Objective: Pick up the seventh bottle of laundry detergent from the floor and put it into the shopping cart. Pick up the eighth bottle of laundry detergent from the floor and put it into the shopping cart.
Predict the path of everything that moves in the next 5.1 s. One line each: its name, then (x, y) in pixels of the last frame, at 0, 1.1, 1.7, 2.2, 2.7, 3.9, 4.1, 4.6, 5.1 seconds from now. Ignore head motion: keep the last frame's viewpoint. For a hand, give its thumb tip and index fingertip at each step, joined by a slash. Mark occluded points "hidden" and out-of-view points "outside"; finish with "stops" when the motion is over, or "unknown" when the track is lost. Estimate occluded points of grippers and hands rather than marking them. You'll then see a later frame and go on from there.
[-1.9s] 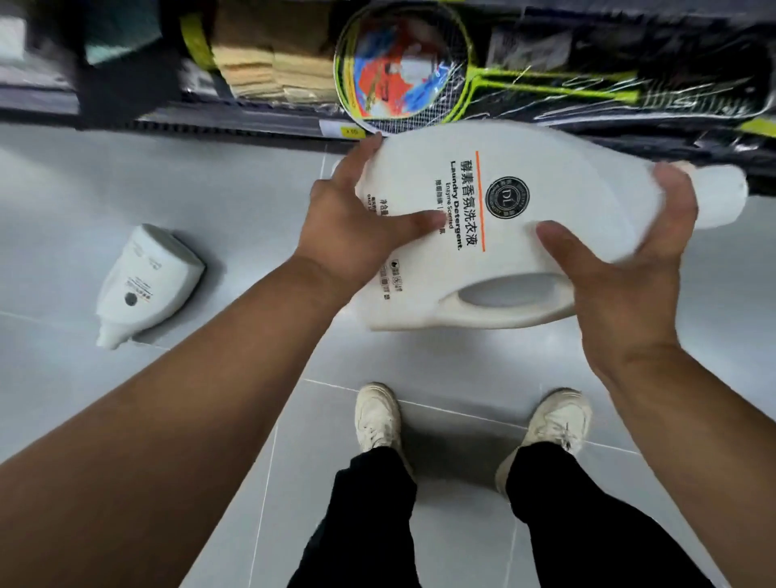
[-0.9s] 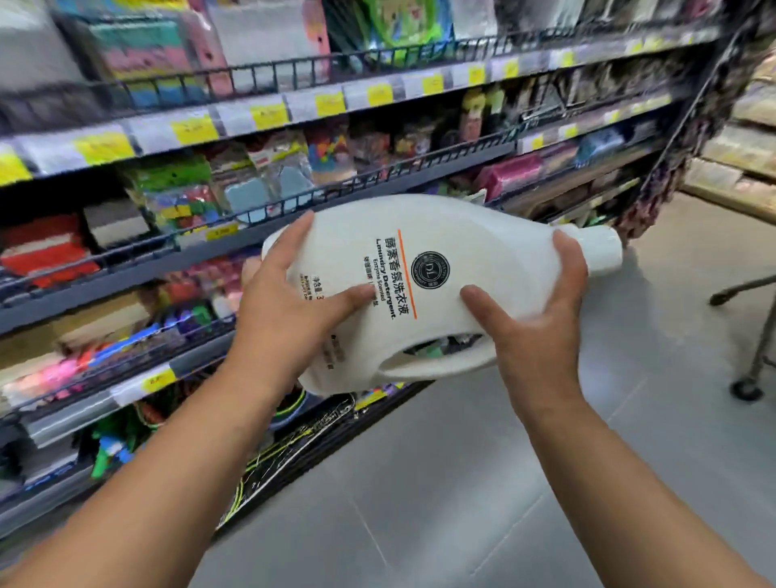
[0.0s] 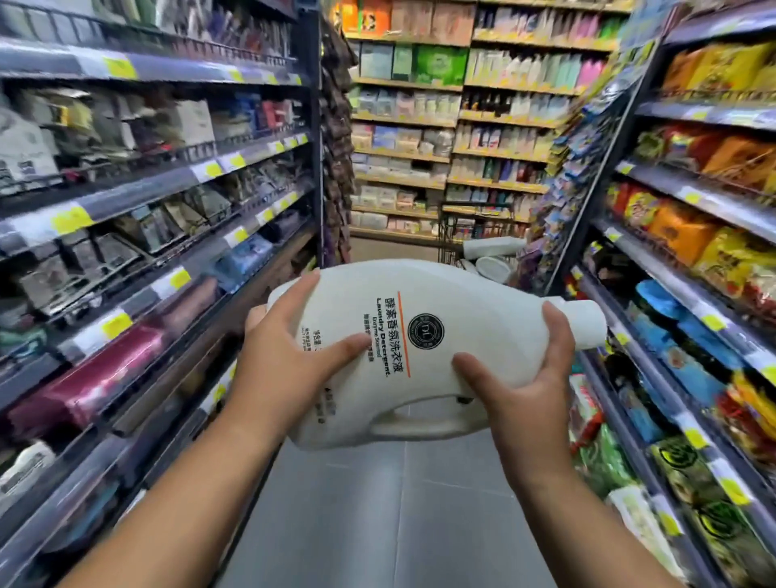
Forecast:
white laundry detergent bottle: (424, 349) (502, 217) (509, 222) (508, 244) (506, 256) (509, 275) (509, 269) (508, 255) hidden
left hand: (377, 334)/(329, 263) (487, 216)/(474, 200) (499, 221)/(491, 218) (499, 245)/(494, 243) (498, 257)/(496, 257) (497, 278)/(495, 274) (501, 273)/(505, 269) (525, 261)/(543, 256) (556, 294)/(595, 292)
right hand: (458, 356)/(545, 296) (512, 223)/(544, 214) (516, 231)/(539, 227) (516, 252)/(536, 254) (515, 262)/(533, 268) (519, 281)/(538, 287) (519, 278)/(539, 284) (536, 262)/(561, 271) (573, 302)/(603, 319)

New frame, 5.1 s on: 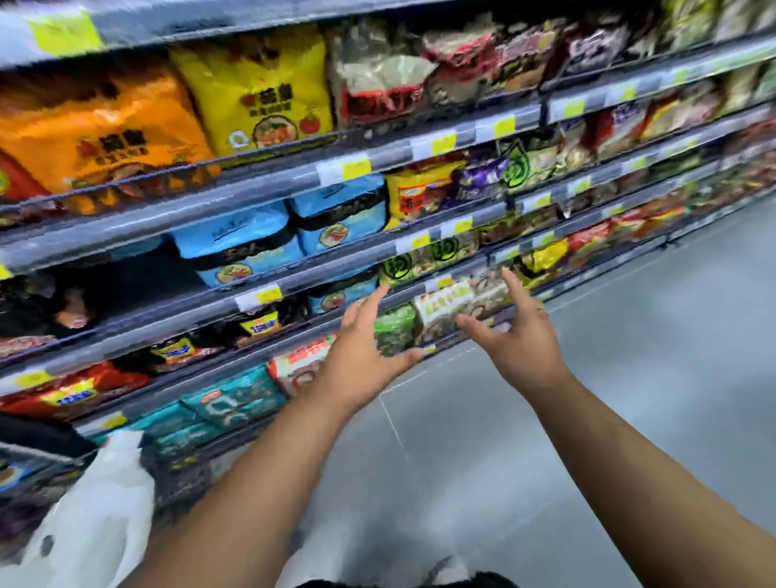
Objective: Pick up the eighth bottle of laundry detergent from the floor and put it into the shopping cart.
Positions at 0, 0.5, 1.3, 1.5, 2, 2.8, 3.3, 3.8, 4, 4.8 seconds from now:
left hand: (424, 352)/(387, 284) (725, 225)/(701, 169) outside outside outside outside outside outside outside outside
right hand: (458, 315)/(503, 264) outside outside outside outside outside outside outside outside outside

